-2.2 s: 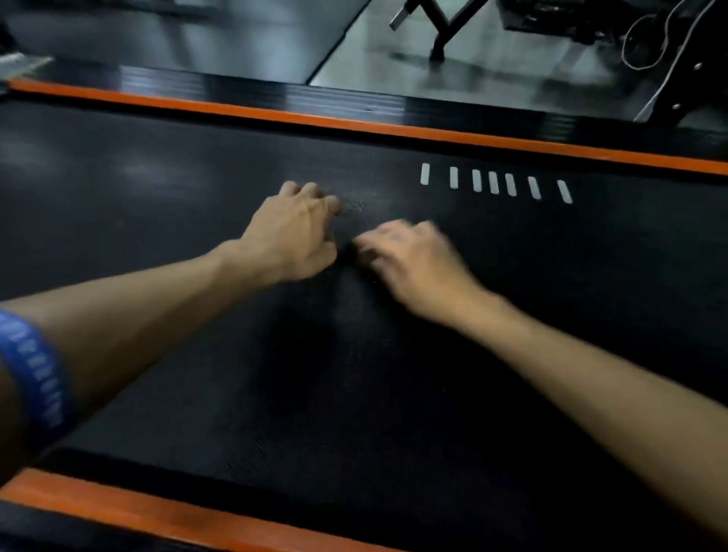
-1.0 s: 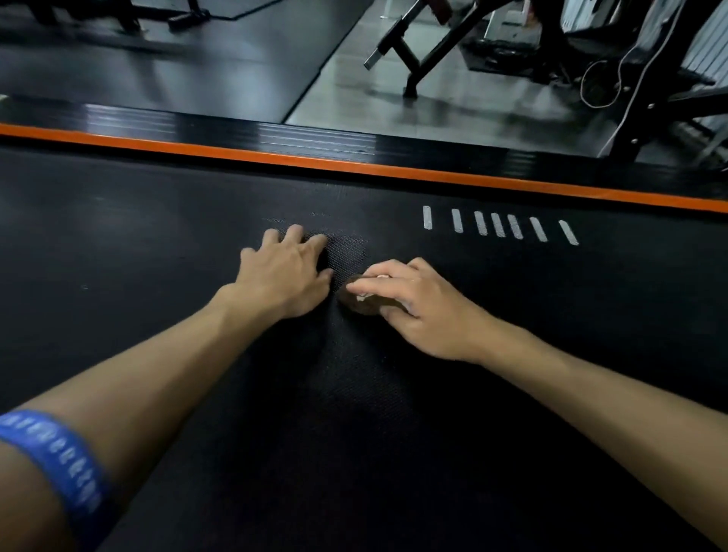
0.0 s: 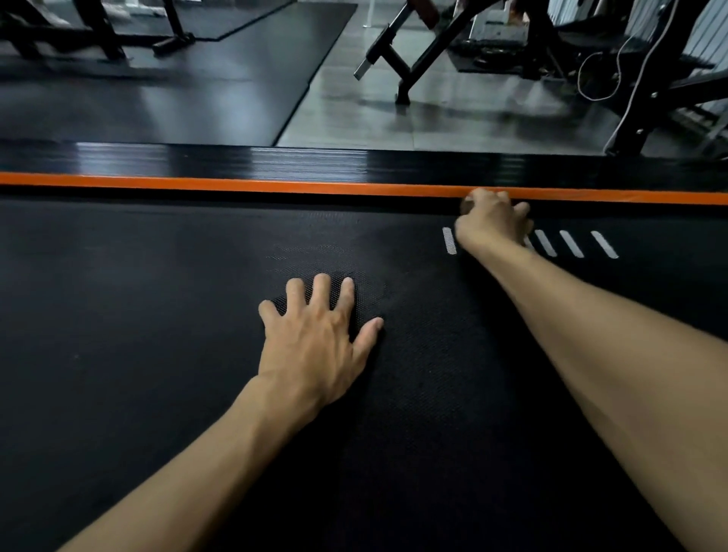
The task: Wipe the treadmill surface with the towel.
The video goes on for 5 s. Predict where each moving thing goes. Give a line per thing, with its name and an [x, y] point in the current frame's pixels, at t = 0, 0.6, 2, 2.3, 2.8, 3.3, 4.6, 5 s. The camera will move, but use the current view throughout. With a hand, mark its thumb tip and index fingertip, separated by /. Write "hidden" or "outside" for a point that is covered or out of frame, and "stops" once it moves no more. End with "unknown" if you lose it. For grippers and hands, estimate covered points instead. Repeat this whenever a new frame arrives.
brown towel with white trim: [469, 207] [410, 250] [577, 539] [668, 479] [614, 540] outside [544, 373] [623, 380]
left hand: [377, 318]/[343, 274] [305, 315]/[330, 294] [642, 515]/[603, 476] [647, 453]/[643, 418] [558, 525]/[546, 461] outside/[463, 442] [414, 302]/[427, 312] [452, 328]/[437, 327]
right hand: [461, 220]/[457, 207] [416, 270]/[390, 244] [650, 350]/[598, 309] outside outside outside [672, 321]/[700, 312] outside

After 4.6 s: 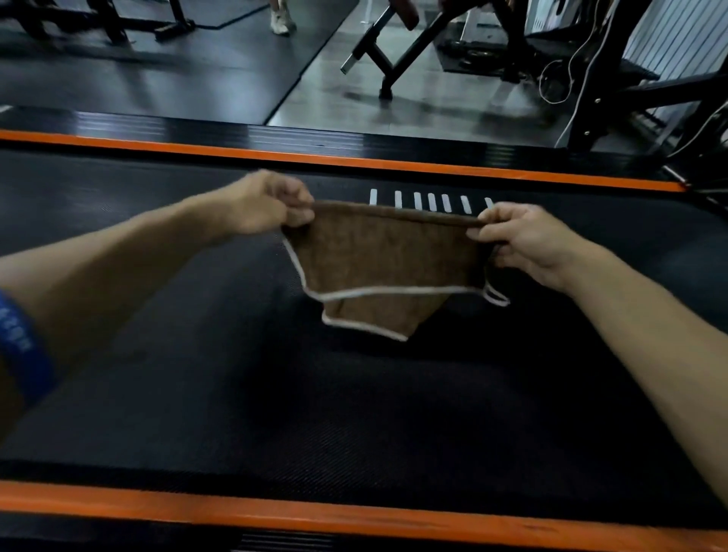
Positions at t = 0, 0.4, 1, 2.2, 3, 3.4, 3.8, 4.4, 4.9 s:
brown towel with white trim: [387, 259] [403, 244] [388, 338] [388, 298] [420, 261] [228, 411] [361, 260] [221, 352] [159, 391]
left hand: [309, 213]/[313, 216] [304, 205]/[306, 215] [312, 307]/[317, 303] [375, 259]/[399, 256] [307, 264]/[323, 263] [229, 286]/[248, 273] [162, 275]/[178, 257] [143, 265]/[167, 235] [148, 300]/[174, 273]
right hand: [468, 231]/[475, 222] [512, 211]/[505, 210] [473, 298]/[467, 297] [418, 287]/[403, 257] [416, 282]/[416, 262] [247, 444]/[234, 409] [353, 272]/[359, 264] [216, 338]/[224, 324] [159, 439]/[157, 383]

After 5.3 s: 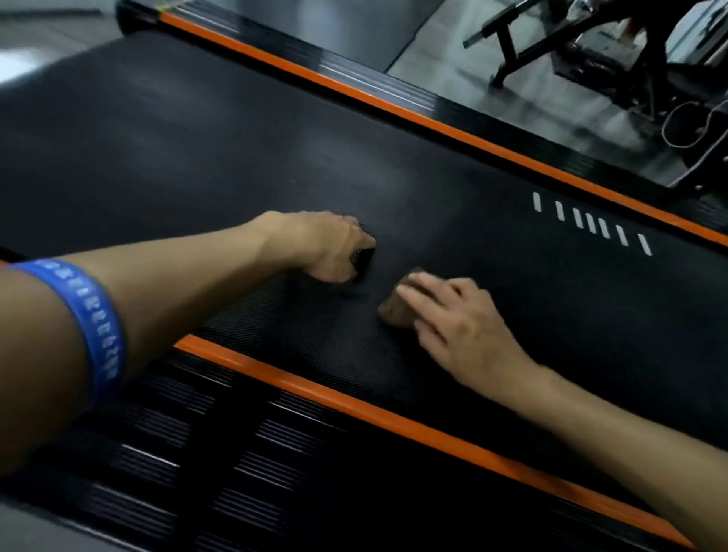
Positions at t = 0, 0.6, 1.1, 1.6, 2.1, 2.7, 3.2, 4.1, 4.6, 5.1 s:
brown towel with white trim: [406, 300] [348, 283] [368, 263] [439, 189] [482, 160] [452, 145] [401, 167] [413, 208] [409, 229] [248, 293]
left hand: [352, 273]/[368, 254] [332, 236]/[359, 211] [329, 227]/[340, 202] [346, 215]/[344, 193] [347, 212]/[345, 189] [342, 214]/[342, 186] [339, 217]/[339, 189] [307, 232]/[315, 212] [258, 241]/[267, 191] [183, 265]/[189, 218]
right hand: [419, 324]/[404, 289] [365, 302]/[346, 294] [378, 296]/[361, 277] [430, 199]/[436, 188] [474, 171]/[480, 166] [447, 157]/[450, 152] [407, 181]/[403, 158] [405, 229]/[400, 213] [417, 244]/[406, 220] [269, 314]/[243, 282]

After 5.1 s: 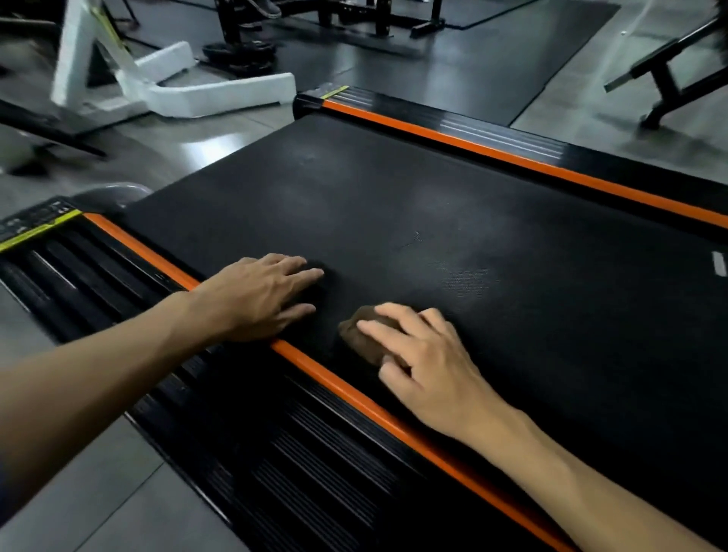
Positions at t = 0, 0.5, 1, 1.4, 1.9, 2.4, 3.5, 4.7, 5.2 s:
brown towel with white trim: [370, 333] [415, 332] [385, 325] [442, 217] [410, 229] [412, 221] [353, 214] [292, 299] [350, 320]
left hand: [319, 302]/[327, 261] [317, 275]/[326, 280] [292, 280]/[310, 267] [339, 258]/[353, 224] [348, 242]/[354, 219] [356, 231]/[361, 206] [343, 225]/[352, 217] [304, 235]/[319, 214] [303, 243]/[321, 219]
right hand: [387, 357]/[365, 322] [421, 361]/[413, 322] [386, 348]/[376, 316] [441, 228]/[438, 209] [425, 237]/[411, 219] [438, 218]/[423, 204] [365, 228]/[347, 216] [313, 322]/[284, 296] [373, 344]/[346, 317]

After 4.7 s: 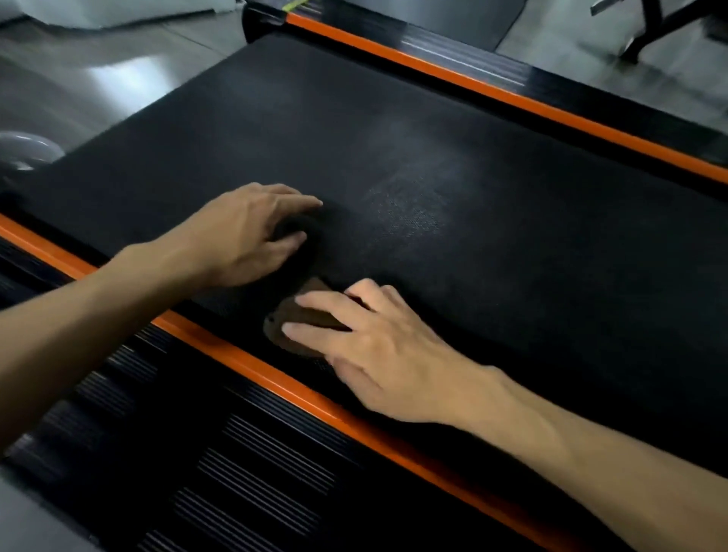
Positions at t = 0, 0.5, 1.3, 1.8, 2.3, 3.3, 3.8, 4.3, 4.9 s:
brown towel with white trim: [305, 321] [386, 346] [337, 172] [287, 214] [270, 308] [351, 124] [425, 98] [333, 130] [249, 187]
left hand: [309, 228]/[323, 194] [308, 239]/[326, 201] [212, 213]/[225, 175] [228, 211]/[239, 168] [258, 215]/[268, 174] [314, 226]/[308, 194] [313, 228]/[312, 186] [257, 244]/[277, 209] [182, 184]/[196, 164]
right hand: [337, 349]/[293, 317] [419, 375]/[381, 342] [354, 177]/[339, 158] [312, 224]/[288, 205] [309, 297]/[267, 289] [350, 142]/[329, 129] [434, 110]/[424, 106] [356, 130]/[339, 116] [265, 189]/[240, 166]

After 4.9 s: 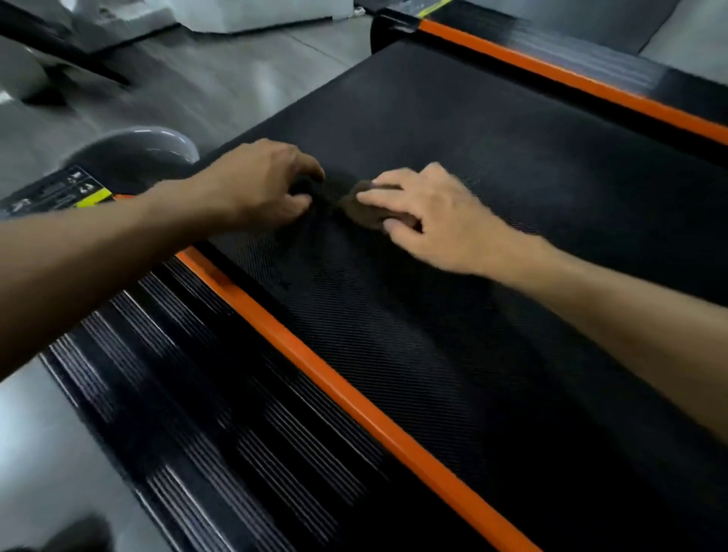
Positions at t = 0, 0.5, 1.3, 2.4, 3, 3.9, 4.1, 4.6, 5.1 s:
brown towel with white trim: [373, 205] [330, 219] [277, 232] [367, 173] [307, 156] [376, 177] [388, 162] stops
left hand: [309, 196]/[322, 176] [326, 151]/[344, 132] [331, 186]/[368, 171] [307, 163]/[326, 160] [255, 156]/[277, 141] [351, 131]/[356, 81] [378, 165]/[404, 131] [384, 208]/[414, 164] [376, 206]/[410, 168]
right hand: [391, 209]/[367, 182] [342, 246]/[326, 206] [287, 264]/[272, 228] [367, 197]/[353, 167] [302, 189]/[294, 162] [413, 145]/[424, 130] [411, 211]/[439, 174] [415, 297]/[451, 263] [417, 300]/[454, 267]

